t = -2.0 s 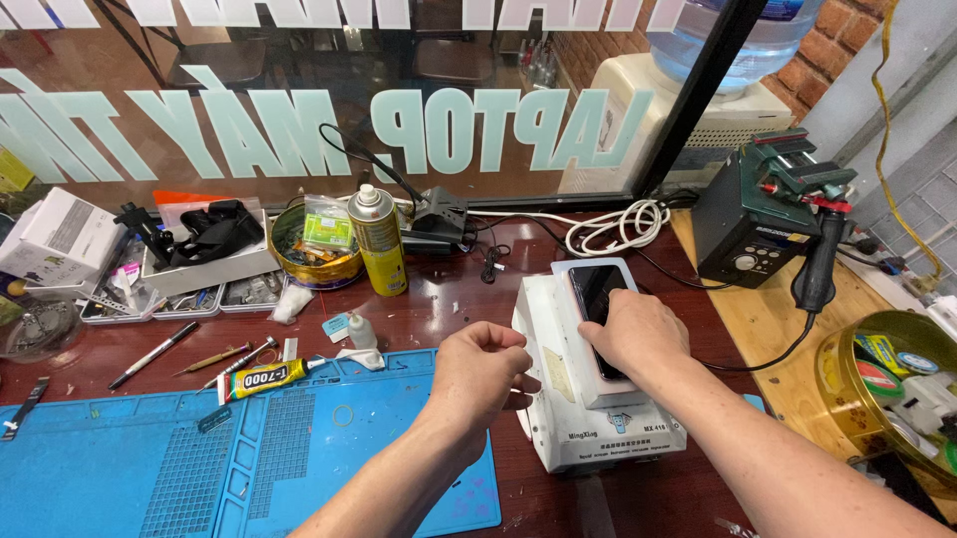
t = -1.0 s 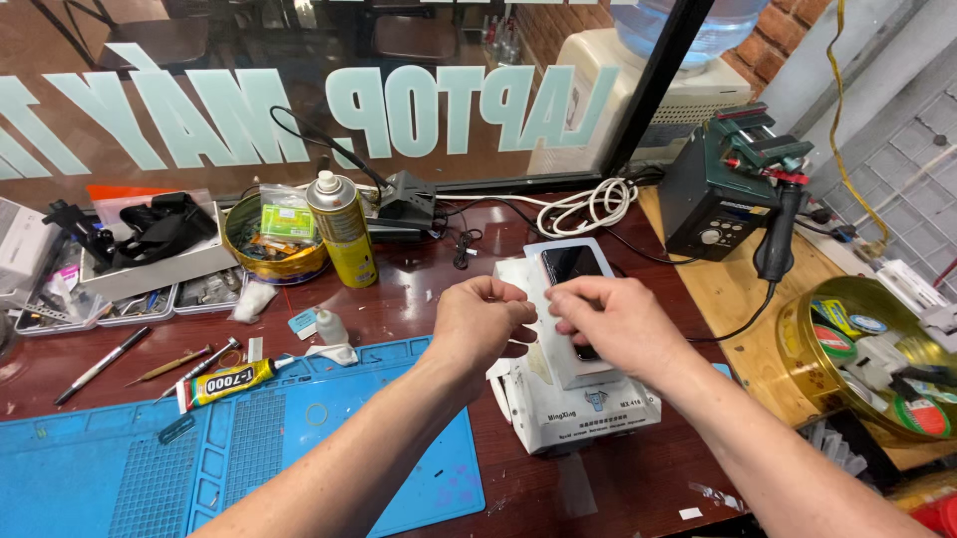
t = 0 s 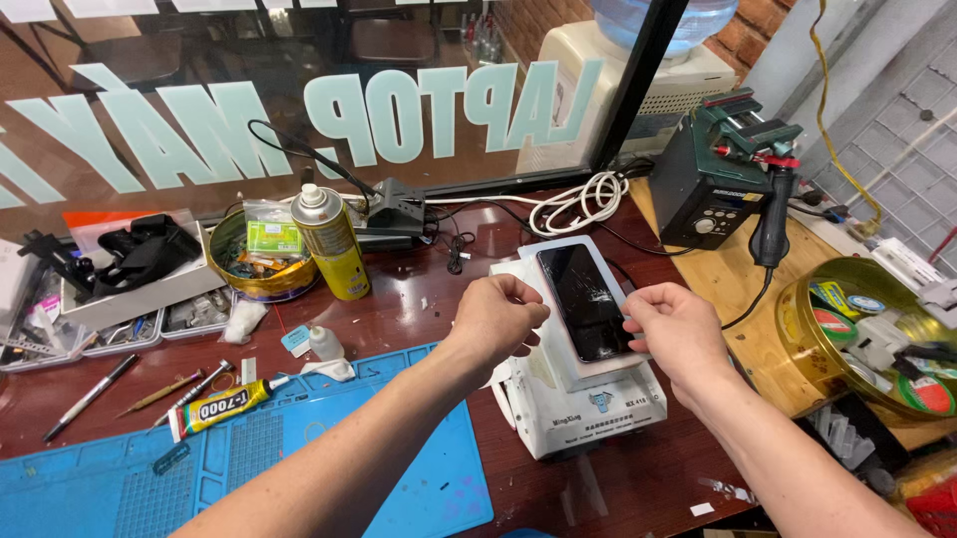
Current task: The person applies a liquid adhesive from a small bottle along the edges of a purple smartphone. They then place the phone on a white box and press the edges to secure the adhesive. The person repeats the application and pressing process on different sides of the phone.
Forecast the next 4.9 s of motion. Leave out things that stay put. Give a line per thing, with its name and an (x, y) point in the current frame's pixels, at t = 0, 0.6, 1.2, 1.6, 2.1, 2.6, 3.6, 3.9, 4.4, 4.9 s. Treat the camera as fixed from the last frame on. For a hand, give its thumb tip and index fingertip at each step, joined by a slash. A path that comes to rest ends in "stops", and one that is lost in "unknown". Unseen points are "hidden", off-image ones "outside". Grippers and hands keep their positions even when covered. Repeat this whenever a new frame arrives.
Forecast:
purple Samsung smartphone: (585, 302) (598, 298) (606, 288) (595, 286) (612, 268) (642, 269) (633, 270) (634, 273) (621, 279) (597, 301)
thin clear plastic strip: hidden hidden hidden hidden (629, 227) (630, 197) hidden hidden (608, 206) (581, 262)
left hand: (546, 313)/(538, 313) (601, 300)/(559, 282) (626, 305)/(565, 274) (602, 292)/(547, 277) (563, 272)/(560, 253) (597, 263)/(599, 240) (594, 266)/(592, 247) (594, 267)/(594, 246) (606, 256)/(583, 242) (574, 267)/(560, 265)
right hand: (630, 304)/(626, 308) (619, 280)/(611, 287) (635, 275)/(626, 283) (619, 292)/(608, 301) (654, 222)/(641, 228) (646, 188)/(634, 192) (630, 184)/(618, 192) (627, 188)/(616, 199) (616, 205)/(608, 214) (588, 259)/(585, 268)

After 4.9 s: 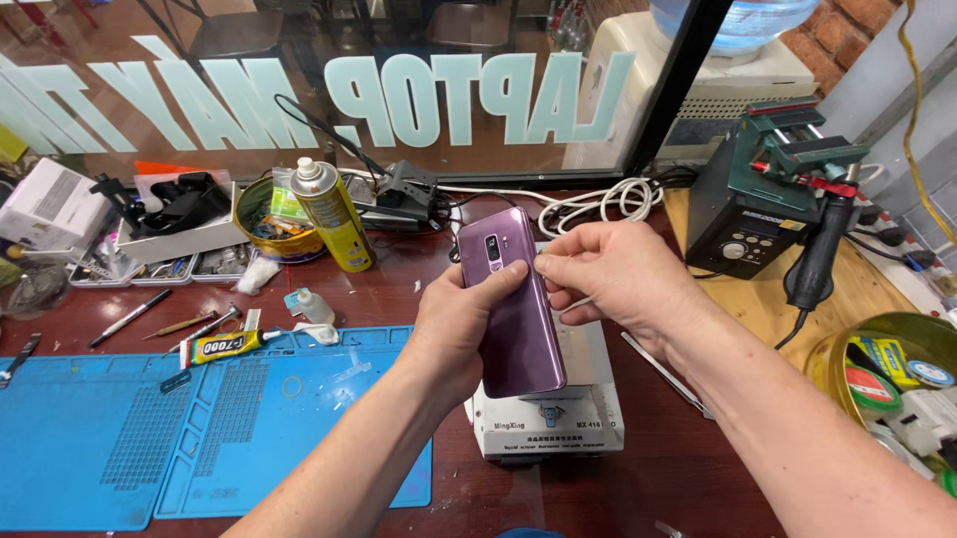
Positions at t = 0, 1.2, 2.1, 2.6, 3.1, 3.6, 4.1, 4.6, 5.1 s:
purple Samsung smartphone: (510, 302) (281, 333) (266, 316) (295, 307) (297, 302) (302, 303) (303, 296) (304, 282) (308, 274)
small translucent squeeze bottle: (314, 306) (314, 306) (324, 273) (339, 269) (337, 267) (338, 271) (339, 274) (343, 283) (347, 289)
thin clear plastic strip: (535, 262) hidden (317, 282) hidden hidden hidden hidden (349, 251) (357, 243)
left hand: (520, 265)/(518, 262) (270, 296)/(278, 300) (262, 277)/(276, 282) (290, 266)/(301, 270) (294, 263)/(305, 267) (300, 262)/(310, 266) (301, 255)/(312, 258) (301, 242)/(313, 242) (304, 232)/(314, 238)
right hand: (541, 260)/(541, 269) (366, 299)/(379, 262) (340, 271)/(355, 259) (347, 276)/(365, 260) (346, 274)/(361, 261) (348, 276)/(367, 260) (352, 278)/(373, 260) (356, 287)/(373, 268) (357, 292)/(374, 276)

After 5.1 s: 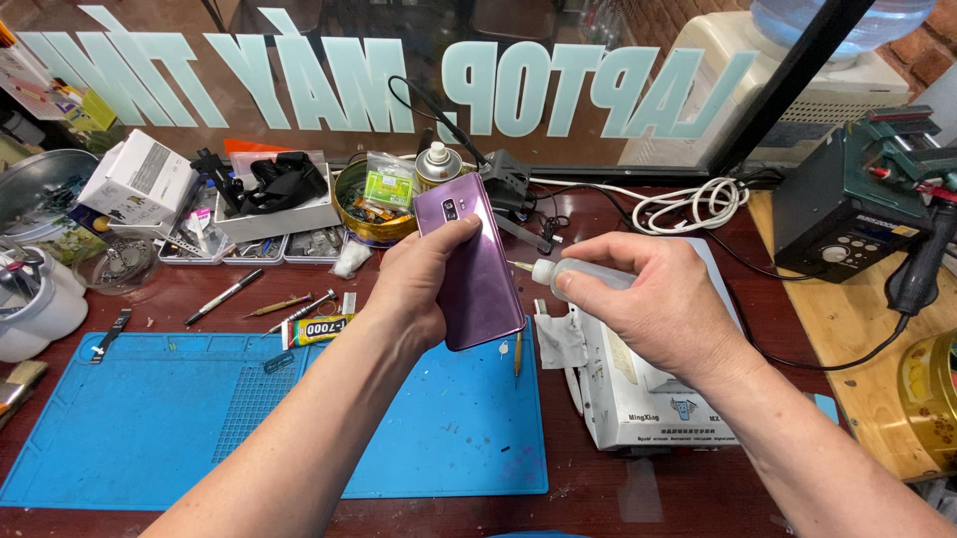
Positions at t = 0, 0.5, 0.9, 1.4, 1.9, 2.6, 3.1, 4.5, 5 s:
purple Samsung smartphone: (468, 262) (462, 259) (468, 270) (467, 282) (467, 280) (465, 280) (465, 272) (441, 257) (432, 248)
small translucent squeeze bottle: (583, 278) (581, 287) (609, 202) (557, 178) (550, 182) (551, 198) (556, 209) (560, 267) (561, 279)
left hand: (472, 220)/(472, 226) (464, 218)/(465, 223) (467, 225)/(477, 233) (467, 237)/(471, 243) (469, 237)/(472, 242) (468, 238)/(470, 242) (467, 229)/(472, 233) (442, 216)/(448, 217) (432, 208)/(438, 212)
right hand: (564, 282)/(562, 266) (562, 289)/(563, 271) (594, 198)/(599, 182) (535, 185)/(541, 167) (530, 190)/(537, 171) (534, 199)/(542, 184) (537, 212)/(546, 198) (541, 271)/(547, 253) (542, 282)/(548, 262)

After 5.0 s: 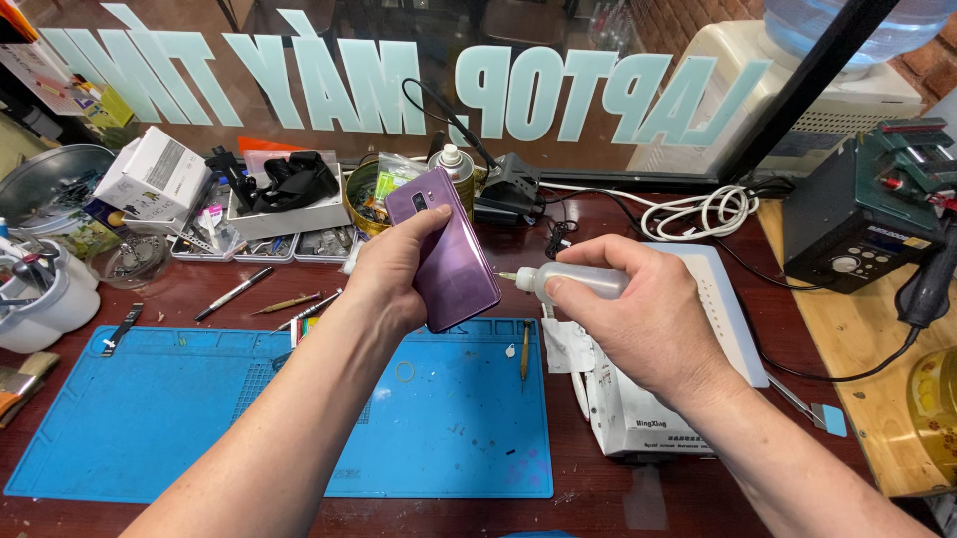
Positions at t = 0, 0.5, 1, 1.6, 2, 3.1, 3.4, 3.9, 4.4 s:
purple Samsung smartphone: (443, 250) (430, 244) (460, 237) (544, 300) (535, 353) (447, 321) (450, 321) (452, 324) (444, 315)
small translucent squeeze bottle: (573, 282) (575, 292) (590, 232) (626, 254) (607, 277) (578, 237) (575, 237) (575, 237) (585, 241)
left hand: (444, 210)/(449, 214) (432, 202)/(438, 206) (429, 237)/(443, 239) (471, 261)/(507, 275) (542, 324)/(543, 323) (471, 248)/(471, 284) (473, 252)/(477, 288) (477, 251)/(480, 285) (462, 240)/(459, 275)
right hand: (554, 285)/(560, 266) (558, 294)/(563, 275) (615, 216)/(588, 213) (646, 237)/(611, 226) (627, 262)/(579, 254) (557, 239)/(562, 224) (552, 238)/(558, 223) (553, 241)/(557, 224) (562, 246)/(565, 228)

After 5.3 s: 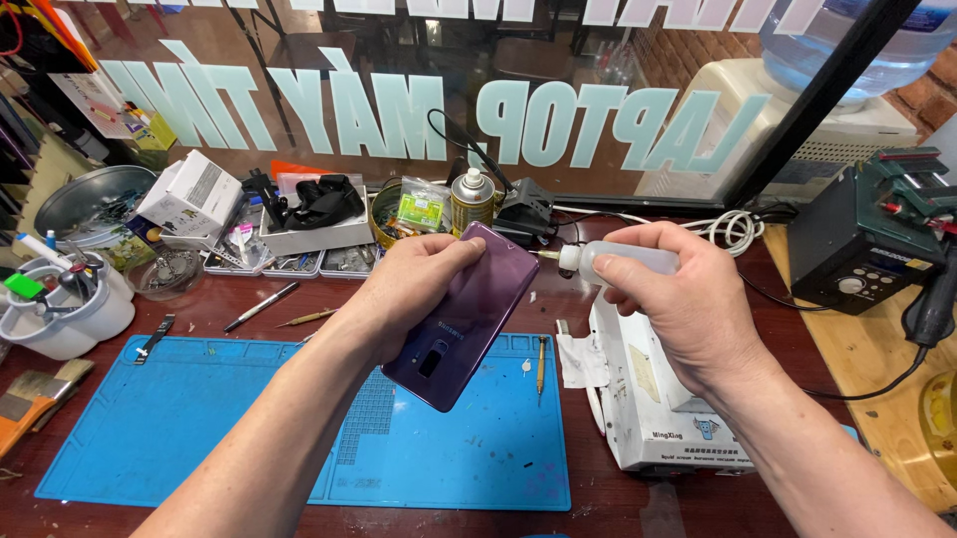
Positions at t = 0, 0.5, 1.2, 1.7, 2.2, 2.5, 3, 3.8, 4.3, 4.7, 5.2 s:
purple Samsung smartphone: (461, 317) (475, 311) (487, 315) (484, 307) (486, 305) (479, 292) (462, 274) (432, 262) (461, 263) (459, 261) (454, 258)
small translucent squeeze bottle: (618, 262) (629, 257) (589, 241) (589, 238) (588, 239) (584, 247) (576, 269) (582, 303) (620, 268) stops
left hand: (478, 244)/(477, 277) (478, 253)/(488, 262) (482, 256)/(490, 266) (479, 250)/(490, 260) (482, 249)/(491, 258) (475, 237)/(483, 248) (452, 219)/(463, 226) (405, 224)/(421, 226) (426, 254)/(439, 250) (423, 250)/(437, 248) (419, 246)/(435, 243)
right hand: (601, 265)/(603, 251) (612, 254)/(614, 239) (568, 235)/(578, 223) (568, 236)/(576, 222) (569, 235)/(576, 225) (562, 243)/(570, 231) (555, 269)/(560, 257) (561, 305)/(565, 292) (597, 264)/(607, 254) stops

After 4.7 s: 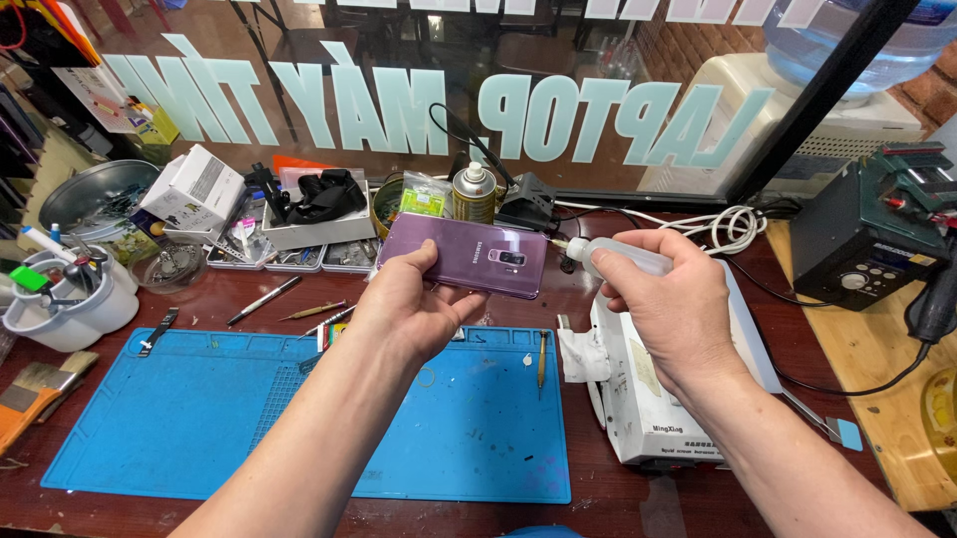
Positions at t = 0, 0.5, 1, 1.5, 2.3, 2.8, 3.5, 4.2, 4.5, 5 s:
purple Samsung smartphone: (462, 256) (458, 253) (449, 246) (441, 244) (381, 308) (322, 351) (358, 356) (365, 345) (375, 339) (411, 270)
small translucent squeeze bottle: (619, 259) (616, 262) (604, 275) (594, 292) (557, 306) (514, 294) (517, 291) (517, 291) (517, 291) hidden
left hand: (427, 244)/(441, 242) (423, 241)/(439, 237) (412, 239)/(428, 235) (407, 236)/(422, 232) (353, 286)/(367, 284) (295, 329)/(312, 326) (332, 331)/(349, 332) (340, 319)/(357, 319) (355, 313)/(368, 314) (401, 243)/(406, 230)
right hand: (598, 255)/(607, 246) (596, 258)/(604, 251) (581, 272)/(590, 259) (573, 291)/(580, 280) (550, 302)/(546, 295) (504, 306)/(516, 281) (449, 307)/(439, 300) (440, 305)/(440, 297) (427, 289)/(430, 284) (434, 220)/(435, 216)

